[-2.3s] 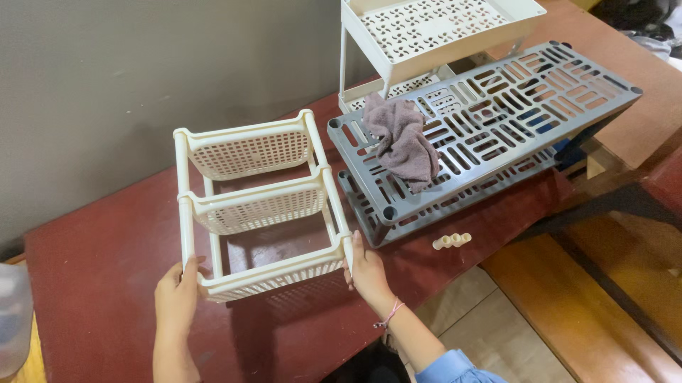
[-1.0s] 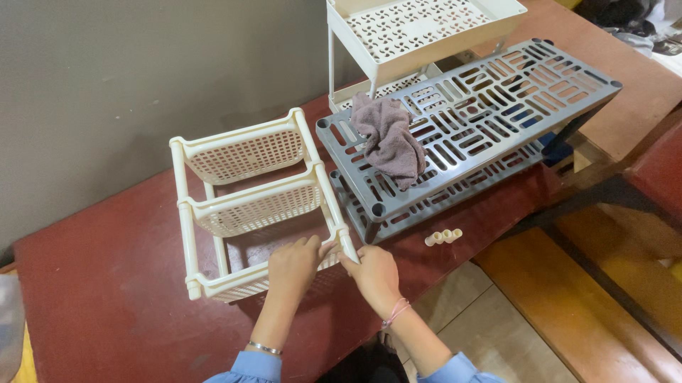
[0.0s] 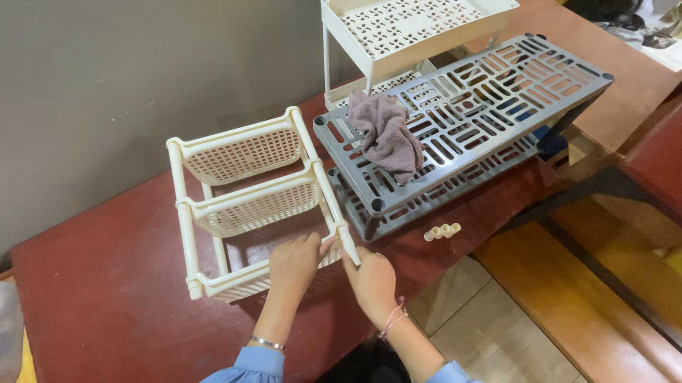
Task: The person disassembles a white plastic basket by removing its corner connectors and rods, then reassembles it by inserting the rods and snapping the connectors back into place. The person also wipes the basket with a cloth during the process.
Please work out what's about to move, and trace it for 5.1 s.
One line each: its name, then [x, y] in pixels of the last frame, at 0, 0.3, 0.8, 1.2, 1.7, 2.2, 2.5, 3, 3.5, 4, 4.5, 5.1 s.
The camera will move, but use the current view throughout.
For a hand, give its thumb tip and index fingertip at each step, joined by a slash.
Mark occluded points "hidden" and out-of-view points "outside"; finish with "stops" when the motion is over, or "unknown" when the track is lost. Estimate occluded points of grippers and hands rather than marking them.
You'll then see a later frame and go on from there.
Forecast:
cream three-tier plastic basket rack: [257, 207] [256, 207] [259, 206] [256, 207] [265, 196] [265, 196] [265, 196] [264, 199] [235, 219] [255, 210] [248, 230] [242, 241]
short cream plastic tube: [350, 247] [348, 249] [355, 262] [416, 246] [465, 231] [456, 230] [464, 229] stops
left hand: [332, 240]/[312, 251] [331, 242]/[311, 252] [331, 241]/[309, 252] [326, 242]/[312, 239] [411, 251]/[414, 237] [405, 250]/[406, 235] [399, 252]/[400, 237] [290, 230]/[277, 237] [289, 266]/[260, 241] [281, 245]/[261, 216] [268, 269]/[270, 257] [268, 295]/[270, 282]
right hand: [344, 255]/[351, 260] [341, 259]/[354, 263] [348, 265]/[360, 256] [407, 253]/[420, 251] [460, 231]/[467, 225] [454, 243]/[457, 217] [448, 237]/[465, 229] [329, 246]/[315, 217] [319, 279]/[312, 268] [335, 288]/[326, 274] [319, 300]/[329, 283] [318, 288]/[340, 258]

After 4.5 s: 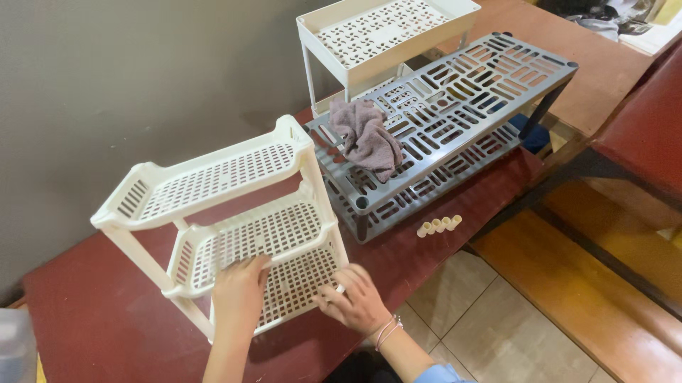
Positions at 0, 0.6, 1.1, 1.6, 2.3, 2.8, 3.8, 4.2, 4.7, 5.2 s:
cream three-tier plastic basket rack: [241, 234] [236, 246] [229, 241] [230, 243] [224, 239] [220, 237] [227, 229] stops
left hand: [264, 272]/[265, 260] [266, 297]/[267, 284] [282, 302]/[277, 285] [315, 255]/[347, 223] [301, 256]/[340, 229] [290, 260]/[333, 238] [303, 256]/[339, 235] [305, 257]/[341, 241] [311, 253]/[342, 233] [311, 252]/[340, 230]
right hand: [315, 297]/[322, 279] [312, 286]/[333, 256] [315, 287]/[327, 263] [313, 283]/[316, 232] [315, 243]/[315, 241] [303, 263]/[299, 233] [320, 247]/[317, 244] [313, 260]/[305, 241] [321, 244]/[319, 242] [311, 253]/[313, 250]

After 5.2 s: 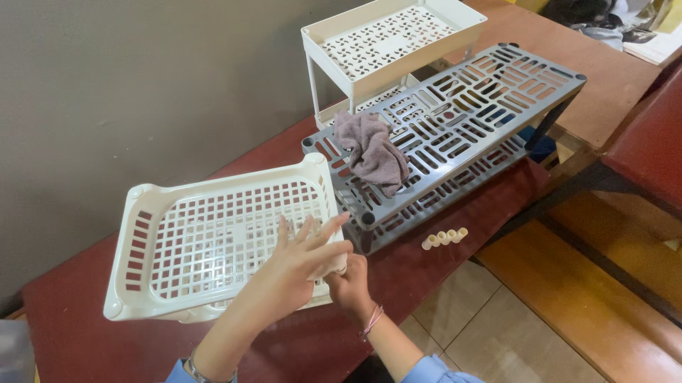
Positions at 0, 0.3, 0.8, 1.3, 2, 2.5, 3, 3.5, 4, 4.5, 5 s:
cream three-tier plastic basket rack: [227, 244] [230, 240] [222, 244] [241, 226] [257, 209] [256, 216] [255, 211] [254, 211] [256, 212] [243, 221] [230, 227]
left hand: [317, 266]/[347, 245] [318, 266]/[352, 249] [268, 291]/[295, 262] [206, 267]/[214, 225] [319, 308]/[326, 243] [301, 281]/[337, 257] [303, 276]/[303, 262] [299, 279]/[305, 265] [303, 282]/[320, 265] [317, 286]/[323, 260] [314, 281]/[321, 253]
right hand: [316, 265]/[317, 262] [321, 263]/[321, 262] [342, 253]/[332, 221] [311, 255]/[305, 247] [307, 270]/[300, 255] [311, 269]/[303, 256] [301, 270]/[300, 269] [303, 269]/[304, 270] [307, 277]/[300, 257] [300, 272]/[304, 264] [305, 270]/[298, 260]

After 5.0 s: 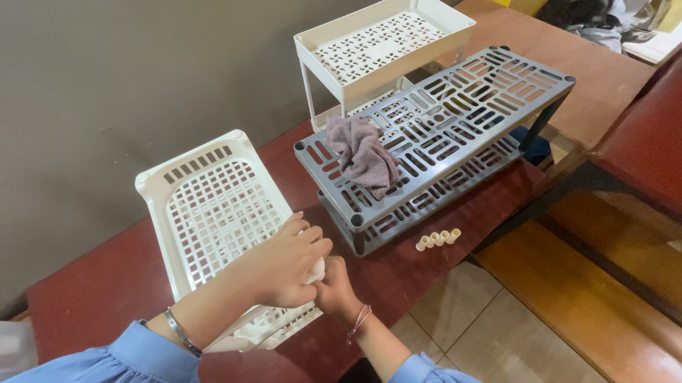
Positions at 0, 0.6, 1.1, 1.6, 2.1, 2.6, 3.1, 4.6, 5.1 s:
cream three-tier plastic basket rack: [226, 236] [223, 239] [219, 238] [217, 241] [211, 234] [206, 236] [234, 204] [229, 187] [207, 196]
left hand: [308, 288]/[315, 261] [314, 287]/[318, 255] [316, 282]/[315, 249] [321, 283]/[317, 248] [252, 297]/[273, 251] [279, 307]/[241, 304] [285, 267]/[269, 261] [268, 257]/[264, 264] [275, 271]/[263, 252]
right hand: [300, 277]/[293, 267] [305, 280]/[297, 269] [301, 272]/[300, 265] [300, 265]/[303, 261] [269, 301]/[264, 277] [271, 302]/[250, 264] [251, 294]/[264, 273] [208, 236]/[244, 234] [218, 252]/[244, 239]

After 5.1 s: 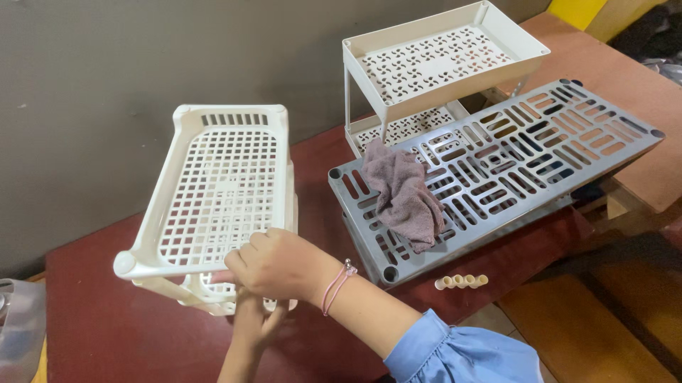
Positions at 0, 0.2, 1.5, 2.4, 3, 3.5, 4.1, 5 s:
cream three-tier plastic basket rack: [221, 209] [215, 212] [227, 252] [120, 315] [181, 307] [183, 312] [180, 296] [191, 286]
left hand: [280, 294]/[271, 271] [221, 324]/[209, 309] [165, 284]/[125, 279] [193, 289]/[165, 290] [263, 324]/[263, 314] [271, 318]/[262, 298] [261, 288]/[259, 289] [279, 290]/[273, 294]
right hand: [221, 280]/[251, 267] [237, 282]/[260, 263] [291, 305]/[284, 299] [228, 353]/[246, 285] [292, 359]/[273, 305] [288, 305]/[278, 291] [300, 247]/[296, 267] [297, 237]/[307, 259]

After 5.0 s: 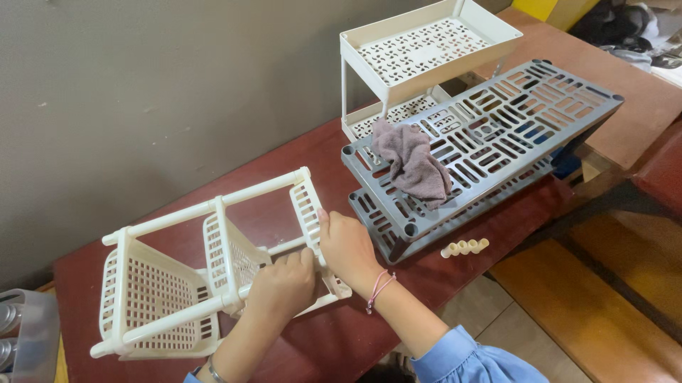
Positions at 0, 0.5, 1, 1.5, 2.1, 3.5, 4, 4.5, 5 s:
cream three-tier plastic basket rack: [226, 268] [227, 265] [234, 260] [240, 251] [238, 247] [218, 278] [235, 262] [252, 249] [250, 253]
left hand: [307, 266]/[302, 269] [304, 264]/[300, 267] [315, 275]/[310, 271] [311, 256]/[308, 263] [311, 261]/[308, 261] [306, 209]/[284, 187] [301, 244]/[300, 236] [318, 298]/[314, 289] [321, 298]/[316, 297]
right hand: [320, 213]/[329, 235] [322, 211]/[329, 233] [331, 213]/[339, 233] [335, 209]/[340, 230] [337, 209]/[341, 229] [339, 240]/[346, 249] [343, 276]/[350, 233] [337, 298]/[319, 258] [334, 291]/[333, 286]

